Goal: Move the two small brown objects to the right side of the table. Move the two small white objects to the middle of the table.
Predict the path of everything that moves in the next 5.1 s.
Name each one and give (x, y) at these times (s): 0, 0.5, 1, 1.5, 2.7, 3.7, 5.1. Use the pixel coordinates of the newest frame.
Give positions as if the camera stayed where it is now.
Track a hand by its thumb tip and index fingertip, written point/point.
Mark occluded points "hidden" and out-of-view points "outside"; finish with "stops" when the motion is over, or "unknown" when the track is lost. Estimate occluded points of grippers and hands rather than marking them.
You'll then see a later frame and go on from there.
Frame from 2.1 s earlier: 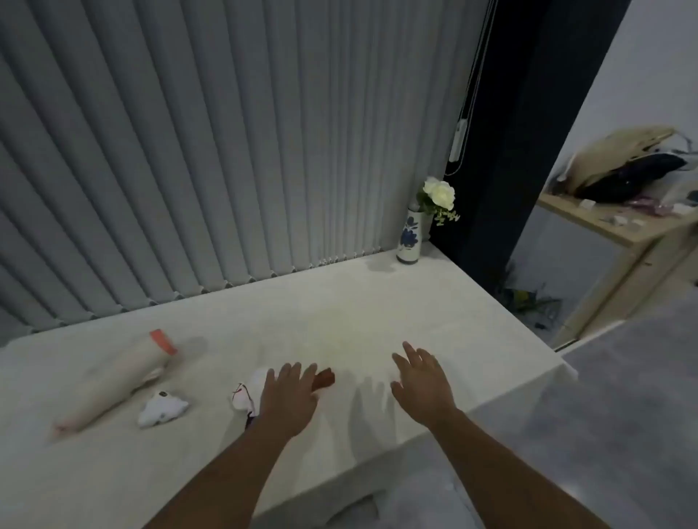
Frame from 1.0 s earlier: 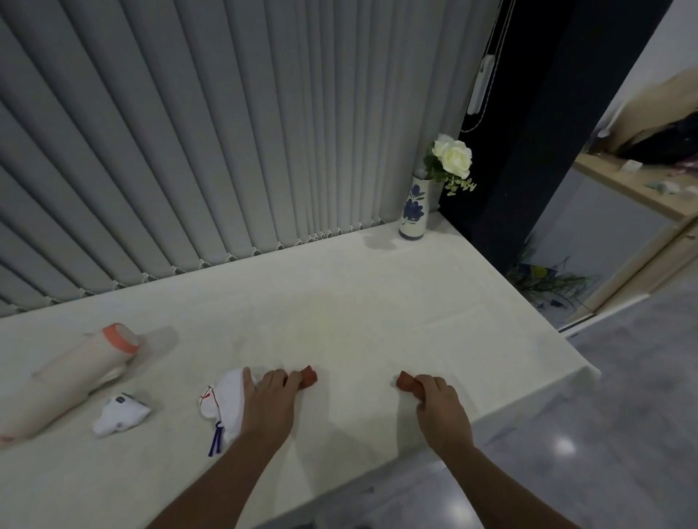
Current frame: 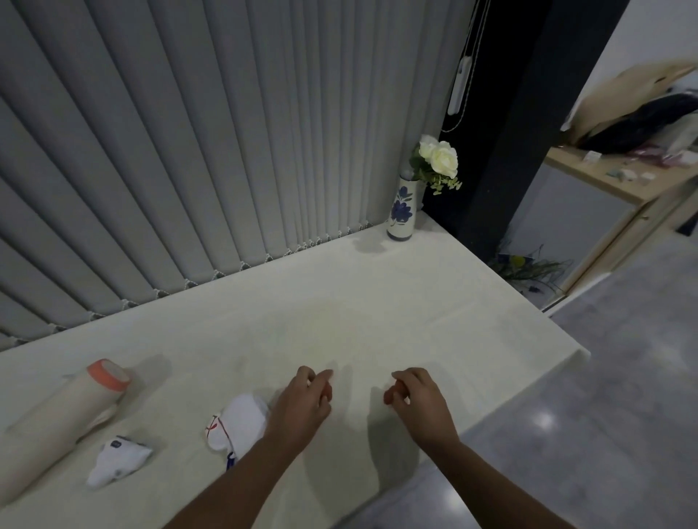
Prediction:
small brown figurine: (326, 390) (335, 379) (368, 335) (395, 327) stops
small brown figurine: (395, 392) (392, 385) (413, 334) (422, 330) stops
small white spotted figurine: (118, 460) (118, 460) (118, 460) (118, 460) (118, 460) (118, 460) (182, 407)
white figurine with red and blue cords: (238, 426) (238, 426) (238, 426) (238, 426) (238, 426) (238, 426) (240, 404)
left hand: (325, 398)/(331, 375) (338, 382)/(337, 363) (371, 339)/(373, 329) (397, 329)/(399, 316) (294, 385)/(296, 352) (119, 502)/(121, 455) (178, 431)/(170, 406)
right hand: (399, 391)/(393, 376) (392, 388)/(390, 392) (413, 340)/(414, 328) (423, 334)/(422, 325) (351, 365)/(362, 338) (220, 476)/(216, 434) (236, 430)/(235, 399)

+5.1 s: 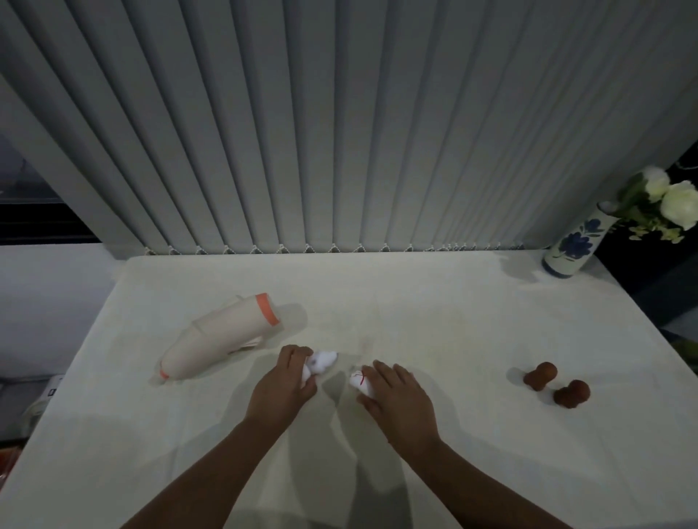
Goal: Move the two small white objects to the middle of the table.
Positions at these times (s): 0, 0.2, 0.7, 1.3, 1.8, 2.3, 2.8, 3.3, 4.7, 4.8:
small white spotted figurine: (317, 363) (329, 358) (400, 335) (432, 329) (437, 333) (445, 342) (440, 335) (428, 328) stops
white figurine with red and blue cords: (369, 384) (382, 379) (447, 354) (480, 340) stops
left hand: (313, 384)/(311, 358) (329, 374)/(323, 354) (403, 340)/(398, 326) (418, 323)/(428, 322) (425, 328)/(436, 320) (431, 330)/(440, 324) (432, 328)/(435, 329) (429, 320)/(425, 313) (424, 329)/(424, 317) (427, 329)/(428, 318)
right hand: (360, 407)/(366, 378) (373, 394)/(374, 370) (443, 359)/(437, 348) (481, 345)/(471, 336) (479, 343)/(471, 325) (486, 347)/(476, 324) stops

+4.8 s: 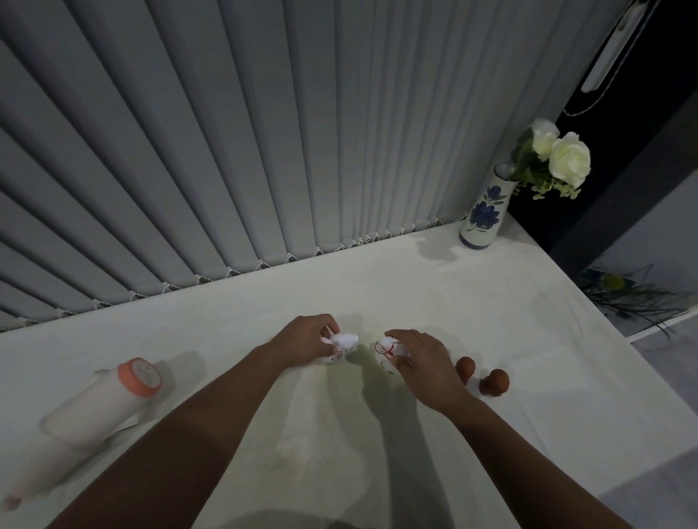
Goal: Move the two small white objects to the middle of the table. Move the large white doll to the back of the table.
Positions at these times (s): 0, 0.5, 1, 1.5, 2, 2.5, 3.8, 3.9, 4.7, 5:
white figurine with red and blue cords: (393, 353) (392, 354) (393, 354) (394, 354) (394, 352) (408, 358) stops
large white doll with orange base: (82, 428) (82, 428) (82, 428) (82, 428) (82, 428) (82, 428) (82, 411) (82, 407) (22, 444) (36, 446)
left hand: (335, 351)/(337, 336) (349, 354)/(349, 336) (337, 353)/(345, 334) (323, 354)/(330, 321) (235, 388)/(239, 358) (101, 444)/(106, 408) (40, 485)/(22, 425) (39, 481)/(24, 420) outside outside/(16, 417)
right hand: (396, 356)/(388, 334) (397, 357)/(388, 334) (397, 355)/(392, 335) (398, 355)/(392, 338) (391, 368)/(398, 334) (260, 434)/(264, 392) (100, 467)/(81, 401) (97, 465)/(78, 397) (37, 471)/(50, 402) (49, 481)/(8, 430)

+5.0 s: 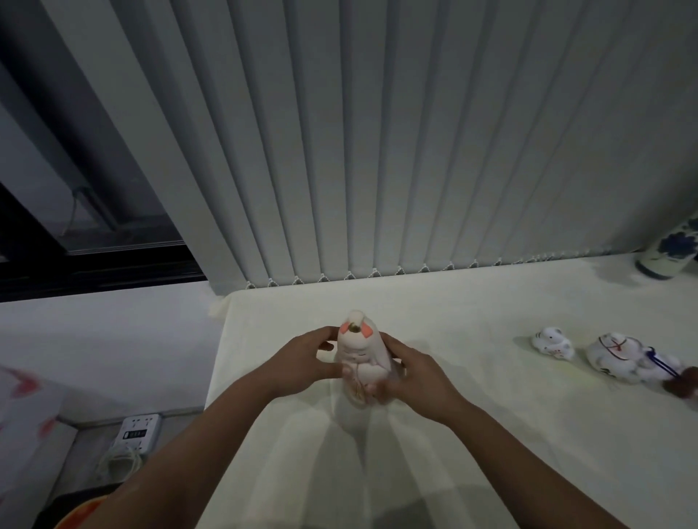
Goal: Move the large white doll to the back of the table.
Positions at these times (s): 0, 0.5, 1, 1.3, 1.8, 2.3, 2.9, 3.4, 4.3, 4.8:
large white doll with orange base: (362, 358) (387, 350) (457, 307) (542, 277) (601, 256) (547, 278) (533, 278) (532, 274) (634, 239) (633, 235)
left hand: (353, 369)/(351, 333) (383, 367)/(375, 330) (468, 315)/(448, 284) (569, 283)/(536, 256) (638, 264)/(603, 238) (571, 286)/(546, 262) (555, 283)/(534, 259) (558, 278)/(551, 259) (657, 243)/(643, 226) (659, 239)/(639, 229)
right hand: (379, 384)/(367, 336) (397, 375)/(396, 328) (474, 324)/(483, 281) (572, 293)/(571, 255) (635, 272)/(631, 240) (578, 286)/(571, 262) (554, 288)/(549, 261) (553, 290)/(543, 262) (662, 245)/(658, 222) (658, 242)/(663, 223)

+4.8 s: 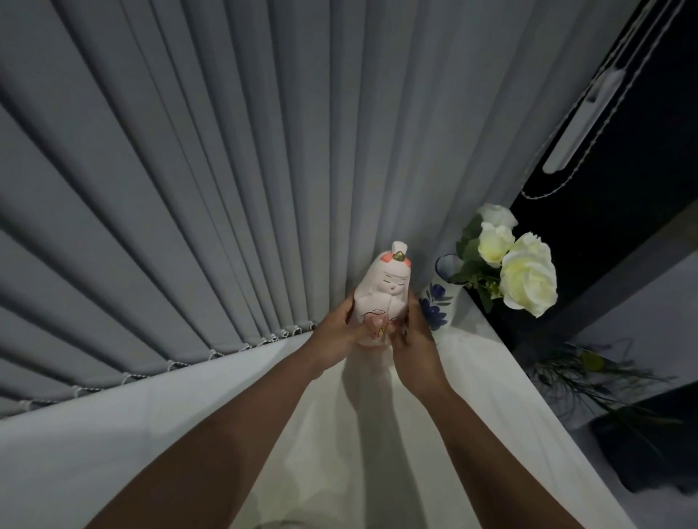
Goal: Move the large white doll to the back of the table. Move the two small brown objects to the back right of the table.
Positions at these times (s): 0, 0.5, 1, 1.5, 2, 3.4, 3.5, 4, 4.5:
small brown figurine: outside outside outside outside (422, 511) (482, 402) stops
small brown figurine: outside outside outside outside (493, 525) (511, 389) (510, 390) (510, 391) hidden
left hand: (387, 321)/(378, 297) (367, 376)/(342, 330) outside/(382, 512) outside outside/(420, 505) (501, 409)/(476, 396) (499, 407)/(476, 395) (504, 412)/(474, 387) (463, 466)/(434, 431)
right hand: (391, 322)/(401, 289) (396, 353)/(417, 307) outside/(434, 512) outside outside (525, 399)/(514, 389) (523, 400)/(513, 390) (523, 403)/(502, 370) (532, 432)/(510, 397)

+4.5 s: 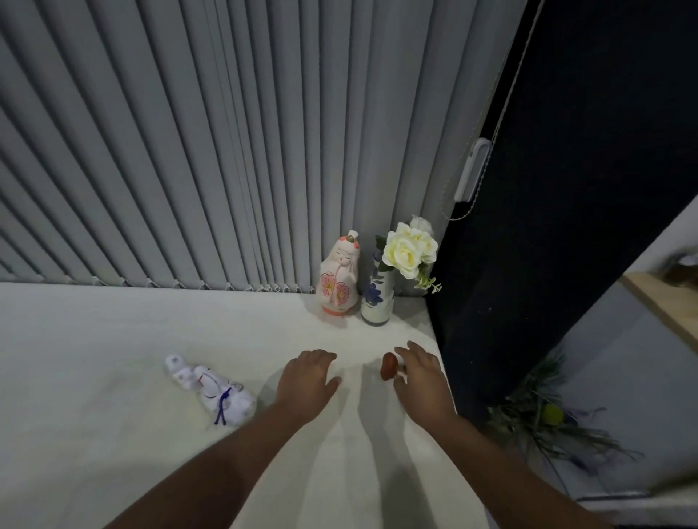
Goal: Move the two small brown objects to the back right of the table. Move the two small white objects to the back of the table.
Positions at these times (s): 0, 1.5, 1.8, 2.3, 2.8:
small white spotted figurine: (180, 371) (197, 362) (242, 352) (289, 326) (289, 325)
white figurine with red and blue cords: (225, 398) (235, 384) (298, 357) (332, 349) (335, 350)
left hand: (340, 374)/(334, 354) (185, 359)/(200, 344) (232, 349)/(246, 334) (277, 322)/(291, 311) (274, 320)/(293, 306)
right hand: (400, 374)/(396, 350) (220, 378)/(225, 366) (289, 348)/(292, 337) (325, 339)/(331, 325) (328, 342)/(333, 327)

